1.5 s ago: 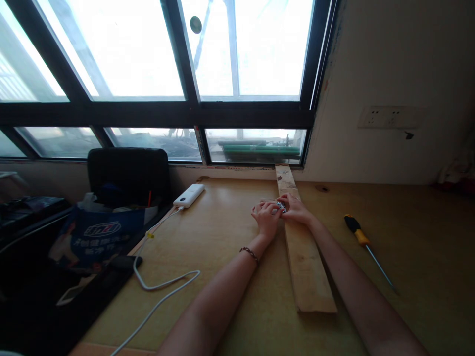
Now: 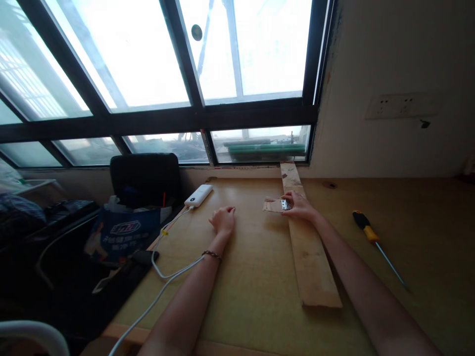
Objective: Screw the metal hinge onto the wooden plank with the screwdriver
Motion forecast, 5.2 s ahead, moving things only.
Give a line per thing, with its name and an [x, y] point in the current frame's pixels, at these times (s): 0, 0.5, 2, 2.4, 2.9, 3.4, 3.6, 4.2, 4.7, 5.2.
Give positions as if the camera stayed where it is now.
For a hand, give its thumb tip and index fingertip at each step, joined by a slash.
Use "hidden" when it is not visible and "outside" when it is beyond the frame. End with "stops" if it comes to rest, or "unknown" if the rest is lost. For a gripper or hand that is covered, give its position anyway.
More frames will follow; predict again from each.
small flat wood piece: [272, 205] [272, 205] [271, 203] [271, 204] [271, 204] [271, 203] [271, 203] [271, 203] [272, 204] [250, 207]
left hand: [235, 207]/[234, 208] [234, 212]/[231, 211] [283, 203]/[283, 201] [284, 203]/[283, 201] unknown
right hand: [283, 214]/[284, 198] [283, 214]/[283, 198] [283, 212]/[283, 195] [284, 202]/[283, 199] [284, 201]/[283, 199] [284, 201]/[283, 199] [283, 201]/[284, 198] [283, 200]/[284, 199] [288, 189]/[289, 188] [293, 194]/[293, 196]

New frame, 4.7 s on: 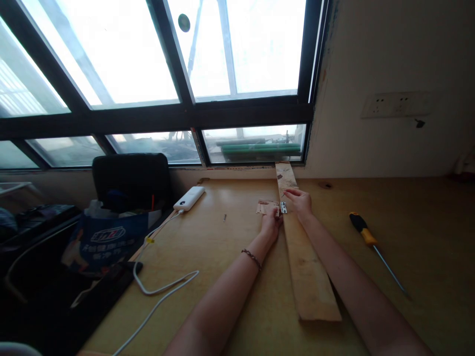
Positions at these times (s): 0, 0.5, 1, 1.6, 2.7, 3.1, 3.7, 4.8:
yellow and black screwdriver: [370, 240] [370, 240] [370, 240] [370, 240] [370, 240] [370, 240] [370, 240] [313, 179]
small flat wood piece: [266, 208] [244, 211] [208, 215] [215, 216] [225, 216] stops
left hand: [278, 208]/[277, 206] [253, 215]/[249, 216] [211, 215]/[210, 214] [222, 218]/[225, 218] [237, 223]/[236, 224] [239, 215]/[232, 210] [271, 209]/[269, 210] [286, 207]/[288, 208]
right hand: [284, 191]/[285, 190] [288, 197]/[289, 199] [240, 220]/[241, 221] [256, 223]/[254, 223] [316, 237]/[312, 236] [316, 237]/[312, 237] [330, 224]/[332, 237] [318, 166]/[325, 164]

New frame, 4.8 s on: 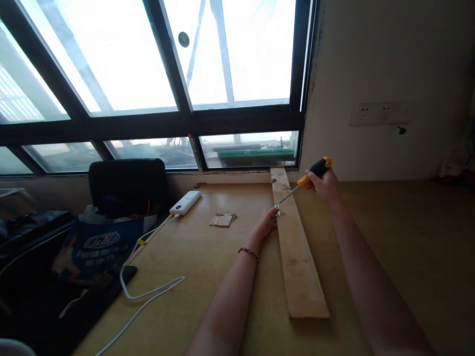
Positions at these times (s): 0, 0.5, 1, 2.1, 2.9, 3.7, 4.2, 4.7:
yellow and black screwdriver: [303, 182] [294, 186] [294, 186] [291, 187] [290, 190] stops
right hand: [307, 170]/[314, 168] [296, 176]/[305, 172] [295, 175]/[306, 171] [288, 186]/[293, 183] [291, 185]/[294, 186] [286, 185]/[291, 184] stops

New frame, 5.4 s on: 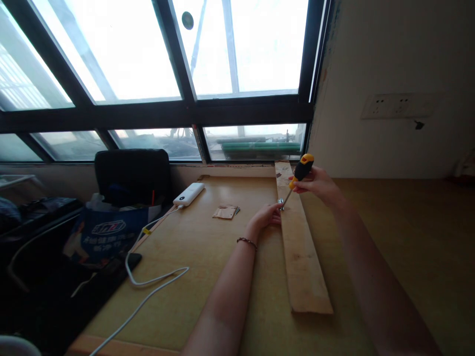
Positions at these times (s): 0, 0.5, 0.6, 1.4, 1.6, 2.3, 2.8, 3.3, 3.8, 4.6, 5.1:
yellow and black screwdriver: [294, 183] [295, 185] [296, 185] [294, 184] [298, 182] [362, 227] stops
left hand: [283, 205]/[285, 211] [284, 204]/[286, 211] [284, 204]/[286, 211] [283, 204]/[284, 210] [284, 205]/[284, 210] [284, 205]/[286, 210] [284, 205]/[281, 203] [283, 205]/[278, 196] [282, 202]/[281, 200] stops
right hand: [290, 183]/[296, 176] [289, 179]/[299, 177] [289, 180]/[299, 178] [291, 176]/[302, 171] [298, 172]/[308, 168] [346, 217]/[354, 219] [308, 205]/[304, 198] [290, 207]/[281, 206] [291, 208]/[282, 208] stops

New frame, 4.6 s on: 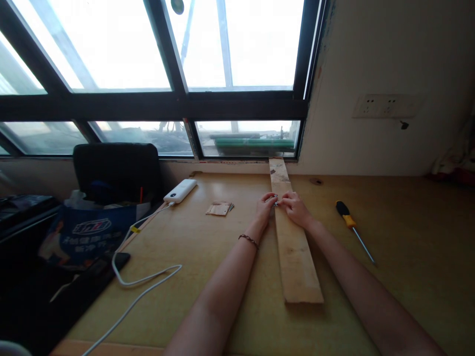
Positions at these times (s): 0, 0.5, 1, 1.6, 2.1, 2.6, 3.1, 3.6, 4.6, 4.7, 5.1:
left hand: [277, 198]/[276, 196] [277, 197]/[277, 194] [276, 195]/[277, 192] [275, 203]/[270, 200] [280, 205]/[277, 204] [275, 200]/[274, 199] [262, 201]/[261, 200] [263, 204]/[259, 197] [239, 208]/[238, 210] [239, 208]/[237, 210] [235, 208]/[232, 207]

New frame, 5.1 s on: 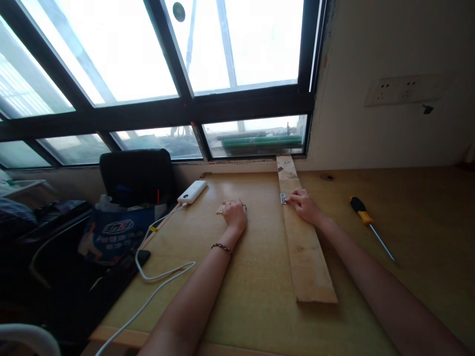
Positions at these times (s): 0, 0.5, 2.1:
left hand: [244, 207]/[241, 206] [241, 206]/[239, 207] [278, 201]/[278, 198]

